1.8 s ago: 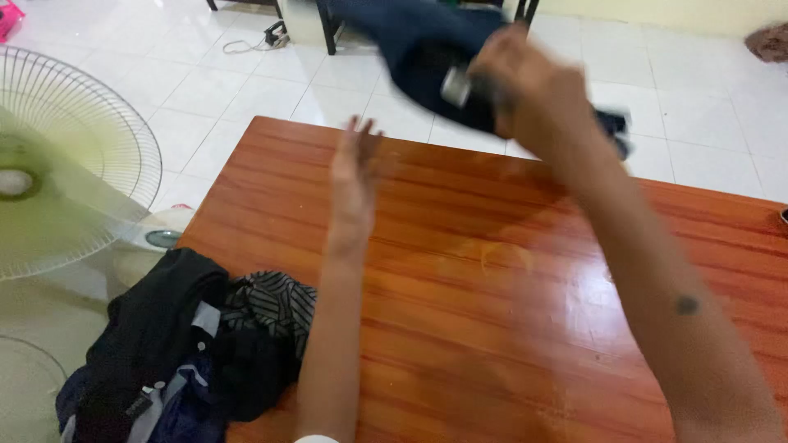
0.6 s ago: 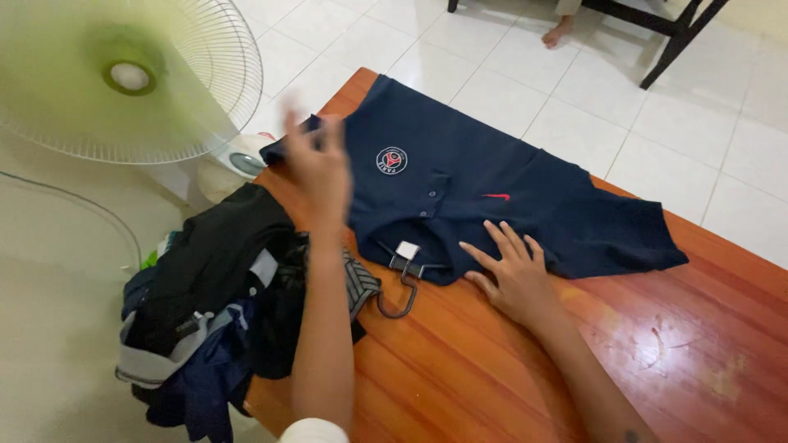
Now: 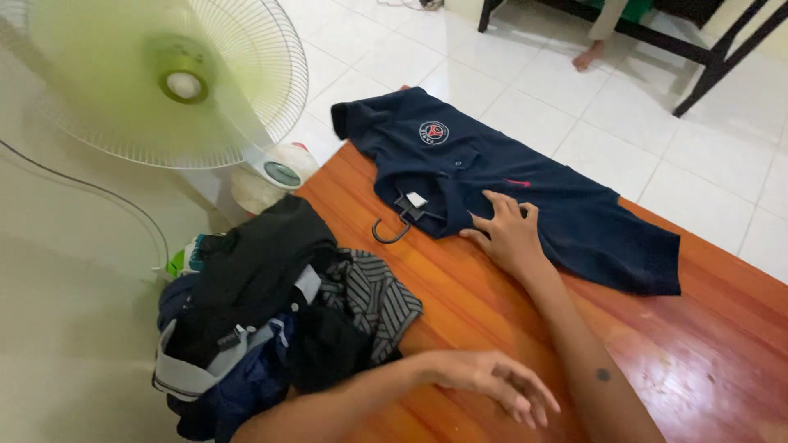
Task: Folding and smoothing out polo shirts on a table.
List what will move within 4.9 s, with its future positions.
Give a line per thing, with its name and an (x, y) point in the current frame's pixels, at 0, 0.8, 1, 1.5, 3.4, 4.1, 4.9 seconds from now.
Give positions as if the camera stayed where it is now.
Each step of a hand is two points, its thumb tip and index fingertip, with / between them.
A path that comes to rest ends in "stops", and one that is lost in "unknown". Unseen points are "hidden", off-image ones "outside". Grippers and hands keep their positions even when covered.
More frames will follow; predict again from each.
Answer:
navy polo shirt on a hanger: (492, 178) (487, 157) (492, 157) (487, 159) (685, 264) stops
black polo shirt with grey collar: (244, 283) (244, 283) (244, 283) (244, 283) (260, 268) (524, 241) (622, 309)
left hand: (524, 408)/(548, 411) (527, 395)/(548, 395) (528, 396)/(549, 399) (533, 395)/(554, 396) (524, 389)/(540, 388) (505, 346)/(518, 341) (498, 316)/(538, 314)
right hand: (464, 235)/(473, 221) (469, 237)/(475, 225) (475, 232)/(481, 218) (453, 246)/(458, 230) (262, 253)/(258, 226) (517, 146)/(510, 142) outside

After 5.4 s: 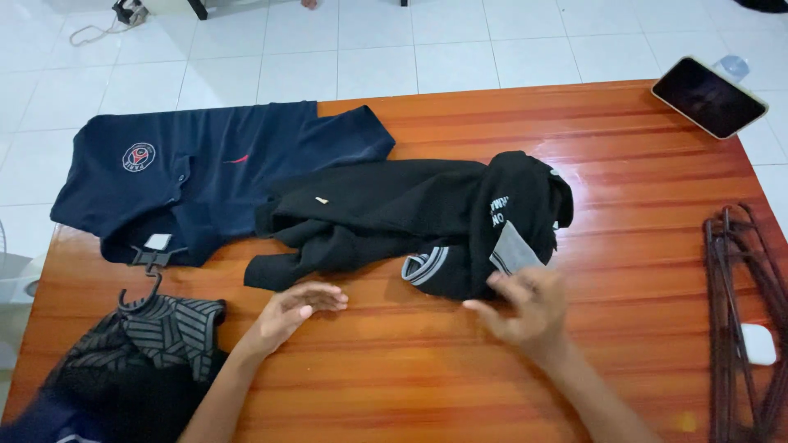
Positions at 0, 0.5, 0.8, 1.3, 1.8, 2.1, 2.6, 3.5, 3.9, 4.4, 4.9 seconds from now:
black polo shirt with grey collar: (419, 215) (441, 227) (514, 248) (492, 242) (481, 290) (475, 376) (499, 0) (438, 219) (434, 256) (429, 269) (432, 289)
left hand: (311, 306)/(336, 290) (351, 267)/(357, 258) (340, 253)/(350, 227) (324, 280)/(344, 254) (319, 379)/(339, 359) (300, 379)/(317, 382) outside (268, 288)/(288, 266) (264, 368)/(284, 334) (250, 384)/(270, 356) (269, 413)/(263, 383)
right hand: (469, 304)/(498, 282) (479, 322)/(477, 294) (759, 368)/(747, 347) (657, 304)/(670, 301) (567, 372)/(574, 350) (590, 357)/(582, 346) outside (591, 351)/(610, 317) (568, 436)/(583, 396) outside outside

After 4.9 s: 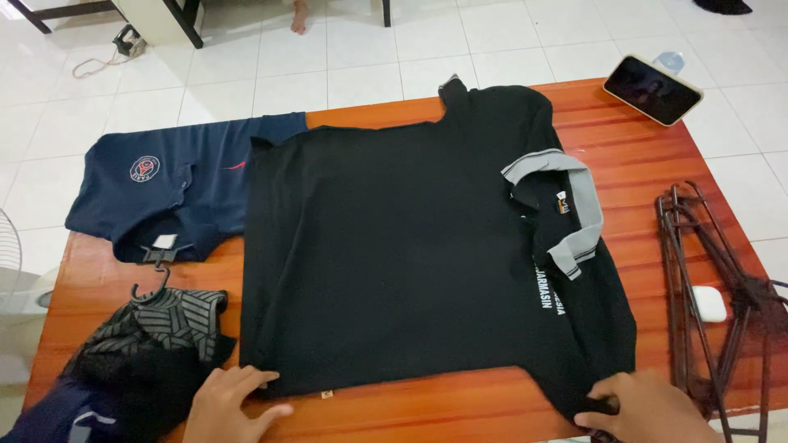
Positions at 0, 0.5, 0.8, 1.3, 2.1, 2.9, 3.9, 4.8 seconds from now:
black polo shirt with grey collar: (419, 252) (440, 239) stops
left hand: (283, 402)/(273, 375) (393, 309)/(394, 266) (396, 313)/(390, 266) (398, 316)/(395, 273) (396, 314)/(394, 272) (476, 281)/(479, 240) (476, 278)/(472, 236) (477, 280)/(471, 239)
right hand: (585, 413)/(601, 405) (436, 307)/(433, 263) (497, 277)/(506, 234) (438, 270)/(441, 228) (435, 331)/(431, 282) (466, 295)/(479, 244) (478, 283)/(506, 235) (491, 275)/(514, 230)

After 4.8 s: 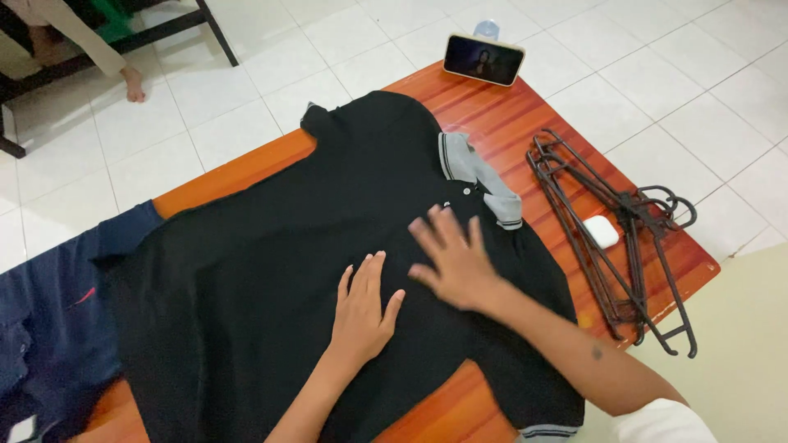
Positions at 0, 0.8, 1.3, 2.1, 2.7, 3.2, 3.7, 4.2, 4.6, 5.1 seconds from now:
left hand: (399, 292)/(379, 254) (405, 293)/(385, 254) (405, 295)/(385, 257) (406, 292)/(382, 253) (413, 300)/(395, 260) (410, 291)/(391, 251) (414, 296)/(396, 255) (411, 299)/(393, 260) stops
right hand: (413, 279)/(416, 228) (424, 246)/(443, 202) (424, 247)/(440, 202) (424, 248)/(437, 202) (439, 256)/(450, 210) (410, 292)/(407, 241) (413, 287)/(422, 233) (418, 273)/(436, 223) (439, 242)/(459, 198) (437, 248)/(440, 212)

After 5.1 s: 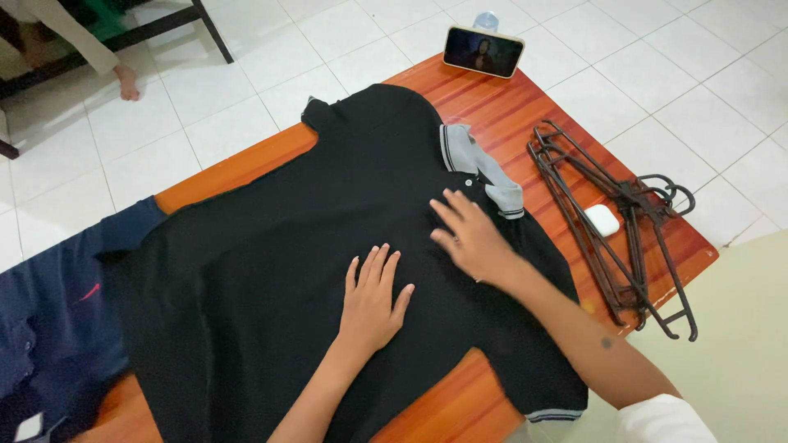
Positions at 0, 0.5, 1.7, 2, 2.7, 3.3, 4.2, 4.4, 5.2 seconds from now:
right hand: (434, 238)/(438, 202) (487, 189)/(497, 178) (479, 175)/(489, 174) (477, 177)/(486, 176) (469, 183)/(472, 182) (429, 233)/(457, 192) (427, 233)/(451, 187) (411, 256)/(431, 205) (406, 262)/(417, 211)

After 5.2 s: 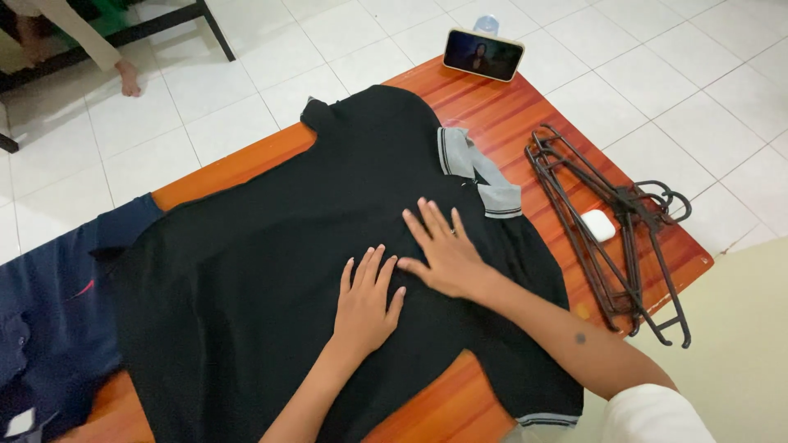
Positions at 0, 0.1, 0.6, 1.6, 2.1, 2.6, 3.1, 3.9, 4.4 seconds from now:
right hand: (401, 260)/(412, 210) (413, 242)/(428, 195) (399, 272)/(408, 218) (407, 264)/(422, 210) (416, 239)/(437, 188) (424, 231)/(447, 184) (416, 243)/(435, 194) (410, 250)/(432, 199) (420, 231)/(443, 183)

